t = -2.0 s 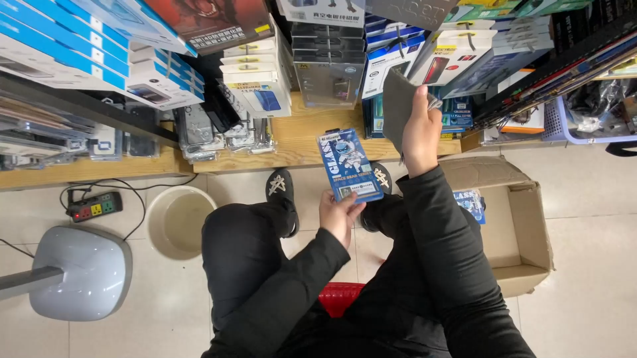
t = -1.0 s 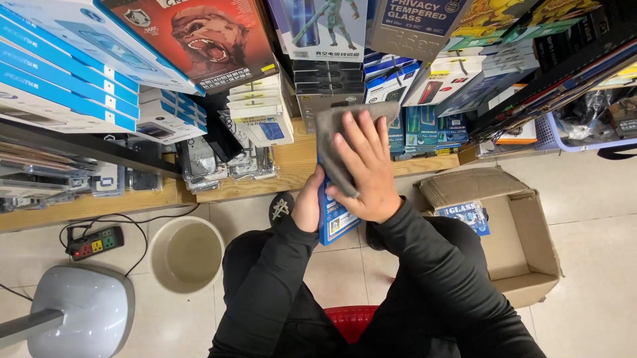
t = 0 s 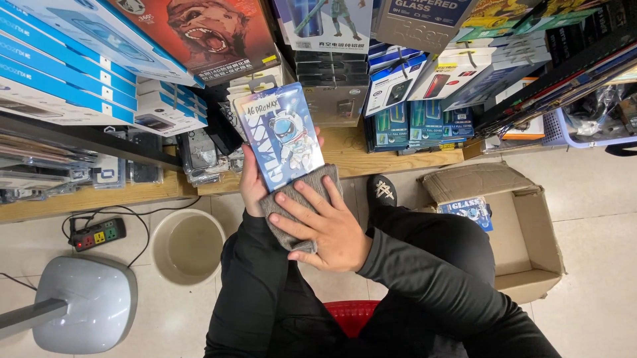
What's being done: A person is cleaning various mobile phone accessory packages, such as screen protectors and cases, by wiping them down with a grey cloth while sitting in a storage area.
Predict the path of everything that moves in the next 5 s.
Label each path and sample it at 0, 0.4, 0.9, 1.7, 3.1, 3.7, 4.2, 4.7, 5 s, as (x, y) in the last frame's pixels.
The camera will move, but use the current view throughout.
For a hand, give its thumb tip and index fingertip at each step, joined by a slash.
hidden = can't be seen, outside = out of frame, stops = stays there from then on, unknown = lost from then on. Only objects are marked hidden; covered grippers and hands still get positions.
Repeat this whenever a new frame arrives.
blue astronaut screen protector package: (290, 157) (344, 188) (355, 190) (326, 173) (350, 188) (347, 198) (300, 163) (251, 150) (330, 174)
grey cloth: (303, 206) (350, 153) (394, 117) (326, 182) (383, 130) (355, 153) (310, 195) (330, 212) (378, 157)
left hand: (243, 147)/(287, 123) (314, 160)/(349, 153) (334, 171)/(363, 165) (279, 154)/(316, 143) (325, 189)/(348, 152) (331, 174)/(349, 146) (267, 155)/(294, 127) (222, 142)/(245, 120) (342, 169)/(319, 131)
right hand: (288, 260)/(270, 218) (329, 192)/(326, 143) (412, 111)/(403, 122) (306, 227)/(296, 177) (378, 146)/(391, 100) (348, 195)/(345, 138) (298, 246)/(278, 206) (339, 200)/(305, 200) (403, 173)/(363, 128)

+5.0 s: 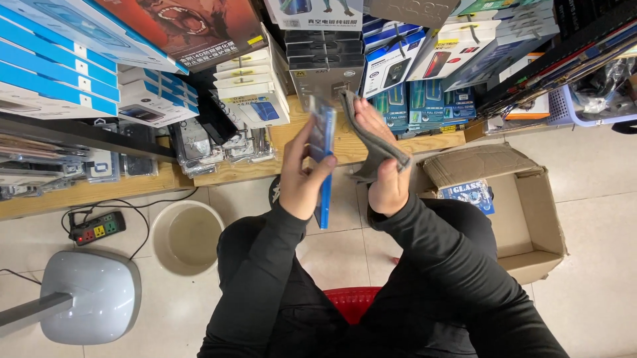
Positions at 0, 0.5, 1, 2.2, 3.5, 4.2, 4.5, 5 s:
blue astronaut screen protector package: (323, 164) (303, 167) (274, 157) (289, 156) (262, 160) (267, 161) (257, 148) (331, 169)
grey cloth: (372, 145) (315, 177) (303, 207) (301, 185) (318, 179) (331, 167) (328, 166) (333, 157)
left hand: (335, 158)/(311, 119) (289, 145)/(300, 123) (247, 128)/(266, 122) (288, 132)/(271, 118) (218, 155)/(255, 127) (215, 152)/(250, 125) (222, 134)/(269, 107) (295, 141)/(333, 129)
right hand: (398, 162)/(356, 114) (310, 220)/(288, 179) (309, 245)/(288, 213) (307, 214)/(285, 185) (308, 222)/(301, 173) (339, 171)/(326, 140) (326, 225)/(298, 173) (310, 204)/(298, 159)

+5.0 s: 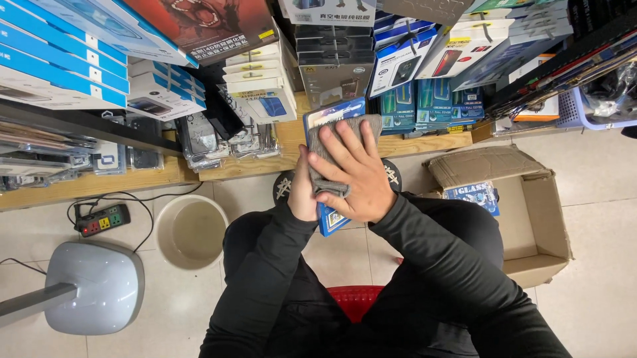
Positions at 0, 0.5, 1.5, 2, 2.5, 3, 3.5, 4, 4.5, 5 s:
blue astronaut screen protector package: (336, 167) (350, 183) (298, 138) (306, 146) (283, 135) (336, 172) (297, 139) (336, 163) (355, 176) (320, 163)
grey cloth: (339, 154) (387, 107) (323, 198) (354, 195) (351, 169) (368, 144) (348, 174) (383, 132) (383, 121) (320, 171)
left hand: (302, 138)/(340, 126) (325, 159)/(357, 149) (269, 139)/(289, 128) (284, 121)/(310, 122) (250, 121)/(263, 110) (319, 142)/(301, 102) (272, 119)/(256, 95) (324, 145)/(316, 130) (326, 165)/(354, 147) (291, 143)/(324, 128)
right hand: (316, 201)/(305, 156) (398, 103)/(380, 79) (317, 227)/(317, 181) (360, 211)/(332, 177) (370, 208)/(333, 161) (385, 178)/(362, 133) (371, 213)/(335, 169) (399, 143)/(371, 111) (404, 130)/(381, 101) (302, 223)/(288, 178)

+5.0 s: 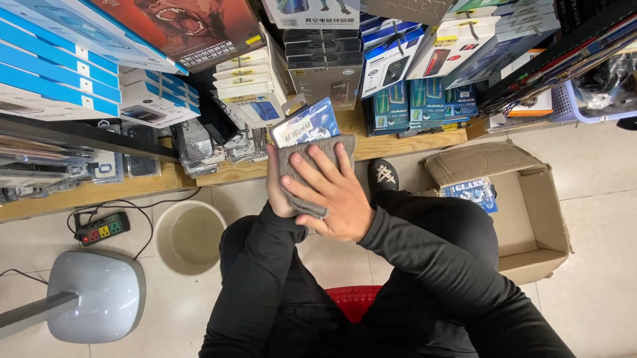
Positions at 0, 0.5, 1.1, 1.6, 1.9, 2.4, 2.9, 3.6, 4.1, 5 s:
blue astronaut screen protector package: (313, 164) (339, 175) (343, 167) (341, 162) (346, 170) (342, 163) (347, 161) (346, 163) (297, 144) (304, 156)
grey cloth: (313, 173) (377, 133) (371, 149) (376, 189) (379, 148) (368, 177) (377, 154) (389, 139) (363, 165) (368, 151)
left hand: (283, 146)/(316, 130) (311, 187)/(351, 131) (356, 213)/(345, 136) (352, 211)/(342, 135) (351, 218)/(350, 143) (354, 207)/(345, 138) (355, 203)/(345, 136) (360, 213)/(352, 142) (344, 162)/(310, 119) (353, 165)/(330, 132)
right hand: (295, 225)/(281, 180) (394, 128)/(370, 95) (377, 170)/(356, 132) (389, 203)/(354, 170) (389, 155)/(363, 131) (381, 197)/(352, 170) (392, 168)/(360, 146) (416, 136)/(377, 108) (375, 167)/(344, 126) (380, 149)/(355, 108)

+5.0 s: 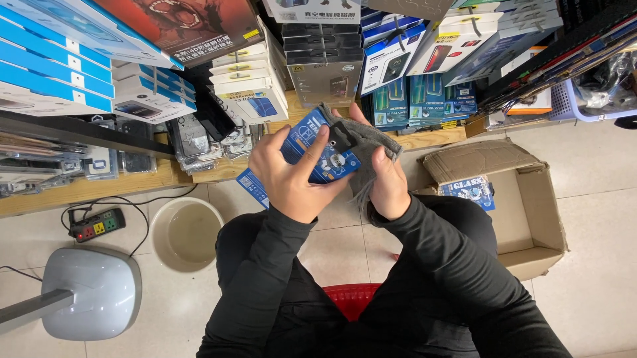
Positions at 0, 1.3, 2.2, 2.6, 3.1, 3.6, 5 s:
blue astronaut screen protector package: (302, 156) (344, 174) (311, 139) (305, 144) (322, 175) (287, 156) (267, 152)
grey cloth: (367, 152) (378, 148) (361, 170) (364, 165) (359, 147) (294, 185) (346, 150)
left hand: (351, 166)/(328, 132) (362, 219)/(348, 146) (336, 157)/(297, 112) (340, 157)/(297, 114) (290, 129)/(325, 122) (237, 131)/(293, 114) (208, 179)/(215, 125)
right hand: (379, 150)/(354, 107) (395, 154)/(356, 133) (401, 168)/(345, 143) (380, 166)/(338, 146) (388, 158)/(340, 107) (289, 238)/(266, 193) (351, 138)/(345, 115)

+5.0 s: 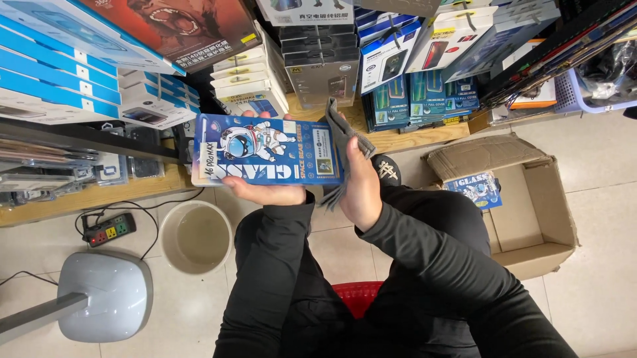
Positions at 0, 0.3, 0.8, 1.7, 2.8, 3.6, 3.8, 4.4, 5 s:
blue astronaut screen protector package: (267, 151) (219, 151) (299, 129) (331, 169) (314, 159) (347, 181) (316, 158) (295, 147) (347, 189)
grey cloth: (344, 147) (315, 198) (373, 143) (325, 151) (318, 174) (382, 104) (382, 111) (302, 186) (365, 112)
left hand: (211, 178)/(217, 126) (177, 183)/(171, 134) (245, 128)/(260, 112) (304, 160)/(336, 136) (272, 135)/(314, 120) (330, 159)/(354, 137) (281, 135)/(316, 116) (254, 129)/(288, 108) (336, 166)/(366, 146)
right hand: (348, 135)/(342, 113) (335, 177)/(314, 169) (351, 137)/(348, 114) (309, 206)/(300, 157) (292, 219)/(282, 175) (405, 96)/(389, 75) (386, 111)/(378, 83) (285, 229)/(271, 188) (362, 135)/(363, 83)

